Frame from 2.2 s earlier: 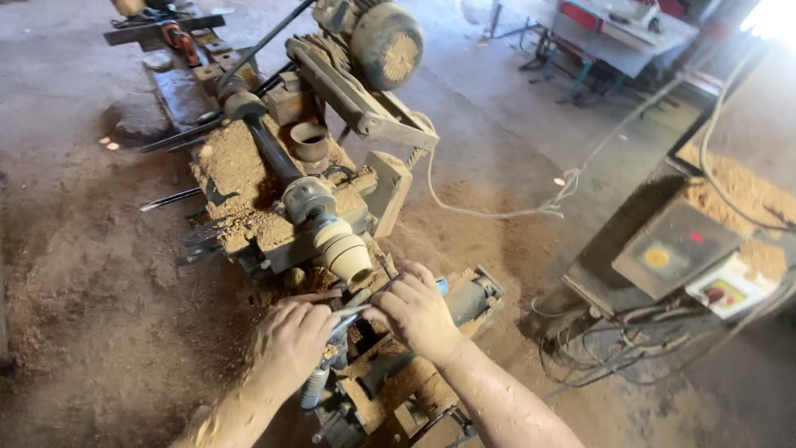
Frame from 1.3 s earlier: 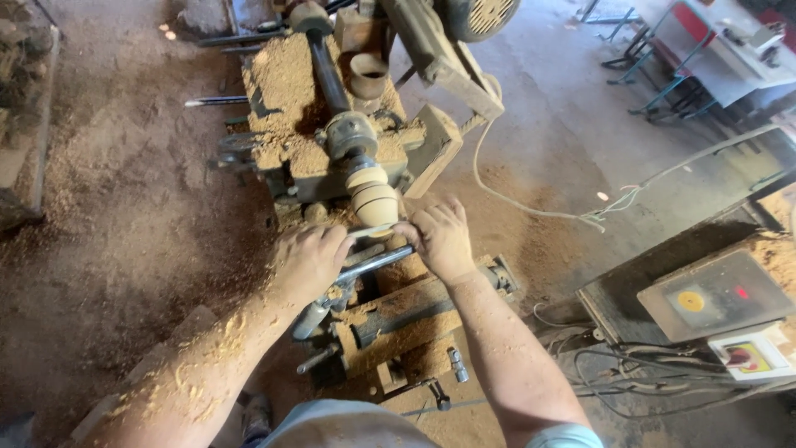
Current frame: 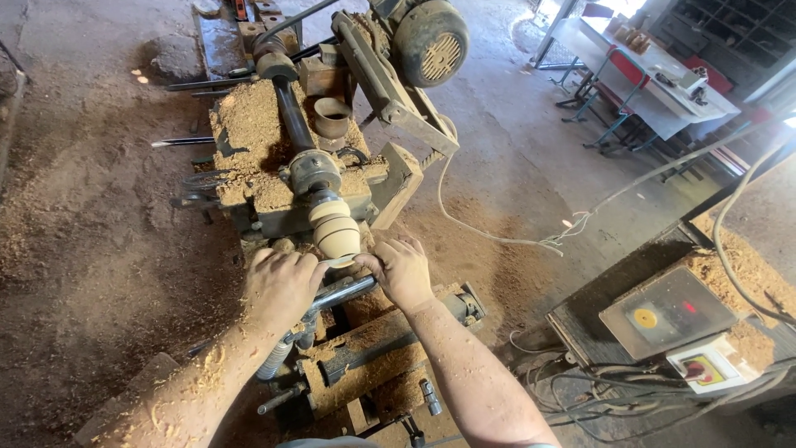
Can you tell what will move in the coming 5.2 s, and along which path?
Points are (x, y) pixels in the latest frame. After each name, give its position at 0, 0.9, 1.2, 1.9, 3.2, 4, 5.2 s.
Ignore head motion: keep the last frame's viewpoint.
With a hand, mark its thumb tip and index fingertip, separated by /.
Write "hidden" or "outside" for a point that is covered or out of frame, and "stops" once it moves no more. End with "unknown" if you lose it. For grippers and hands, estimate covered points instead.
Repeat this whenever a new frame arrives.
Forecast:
blue-grey sandpaper strip: (338, 261) (338, 262) (341, 261) (337, 259) (339, 250) (326, 237) (337, 247)
left hand: (329, 264)/(308, 274) (326, 268)/(304, 275) (328, 267)/(307, 273) (325, 259)/(306, 272) (329, 255)/(309, 260) (312, 242)/(297, 250) (317, 249)/(303, 257)
right hand: (358, 261)/(374, 259) (354, 262)/(374, 258) (355, 260)/(376, 259) (341, 249)/(369, 260) (351, 245)/(373, 255) (340, 232)/(359, 240) (360, 241)/(361, 241)

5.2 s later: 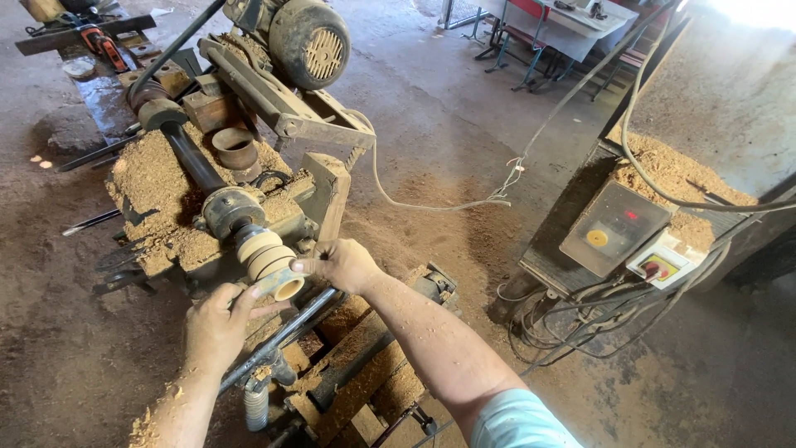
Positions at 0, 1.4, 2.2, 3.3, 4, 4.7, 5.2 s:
blue-grey sandpaper strip: (276, 280) (276, 285) (293, 303) (262, 277) (247, 266) (265, 280) (279, 299)
left hand: (256, 289)/(247, 302) (247, 293)/(248, 299) (276, 302)/(257, 327) (250, 286)/(239, 307) (240, 280)/(238, 304) (249, 285)/(241, 304) (277, 311)/(252, 313)
right hand: (294, 267)/(299, 266) (292, 270)/(316, 271) (314, 295)/(333, 291) (263, 265)/(293, 260) (242, 254)/(272, 254) (262, 270)/(290, 268) (298, 298)/(323, 281)

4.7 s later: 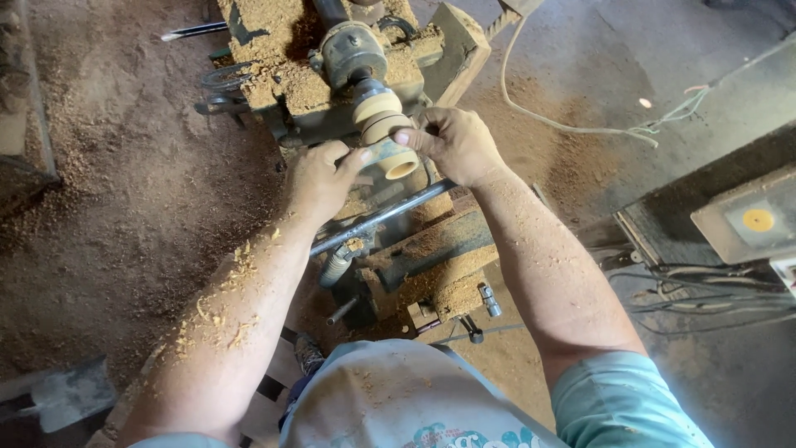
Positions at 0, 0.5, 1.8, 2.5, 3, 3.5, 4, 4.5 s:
blue-grey sandpaper strip: (386, 149) (397, 176) (396, 166) (392, 160) (383, 147) (392, 156) (385, 147) (396, 153)
left hand: (367, 150)/(352, 169) (392, 189)/(365, 182) (388, 177)/(365, 184) (376, 164)/(352, 173) (370, 152)/(346, 159) (374, 162)/(359, 165) (371, 154)/(353, 158) (389, 165)/(370, 154)
right hand: (390, 137)/(417, 144) (418, 182)/(447, 171) (412, 161)/(437, 160) (405, 156)/(434, 155) (394, 141)/(424, 145) (401, 149)/(430, 161) (392, 137)/(417, 151) (409, 143)/(434, 155)

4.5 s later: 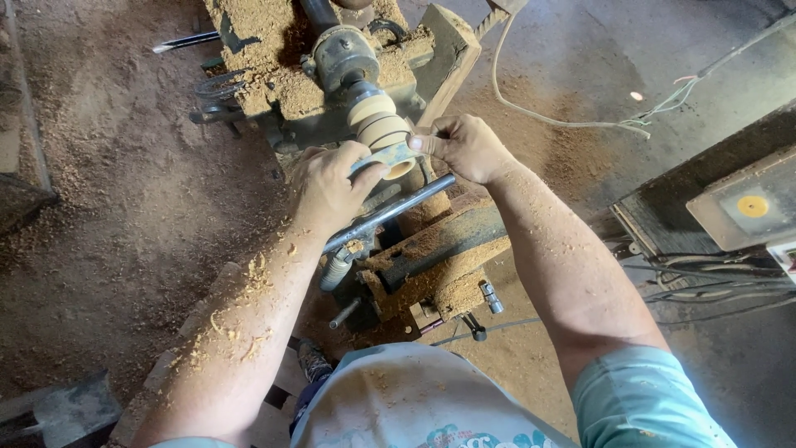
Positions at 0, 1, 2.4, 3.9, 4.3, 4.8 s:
blue-grey sandpaper strip: (392, 154) (370, 118) (386, 151) (350, 108) (352, 109) (362, 105)
left hand: (386, 167)/(366, 157) (351, 146)/(356, 124) (384, 167)/(370, 146) (336, 111)/(320, 128) (339, 110)/(322, 130) (338, 109)/(329, 128)
right hand: (404, 144)/(429, 155) (381, 99)/(398, 122) (404, 138)/(432, 150) (370, 106)/(403, 101) (375, 109)/(404, 101) (372, 79)/(407, 109)

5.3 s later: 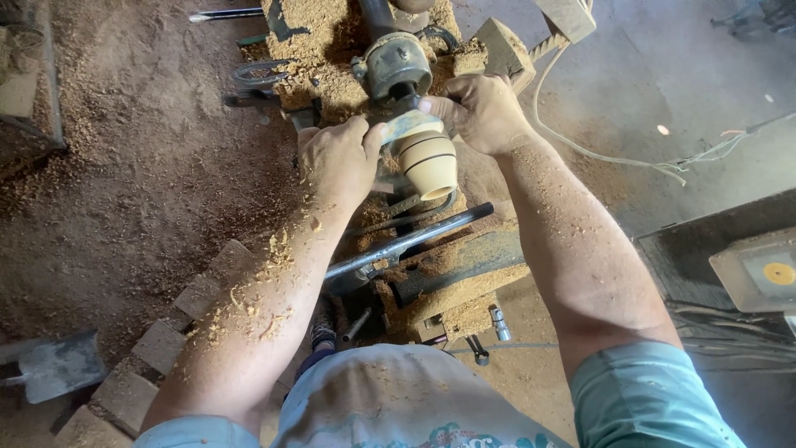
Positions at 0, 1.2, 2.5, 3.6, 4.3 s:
blue-grey sandpaper strip: (408, 123) (439, 124) (468, 109) (279, 250) (355, 193)
left hand: (384, 123)/(366, 144) (387, 141)/(371, 168) (408, 150)/(395, 157) (256, 277)/(252, 296) (299, 208)/(303, 184)
right hand: (418, 99)/(468, 117) (494, 98)/(519, 89) (465, 89)/(459, 98) (244, 309)/(290, 281) (218, 273)/(260, 278)

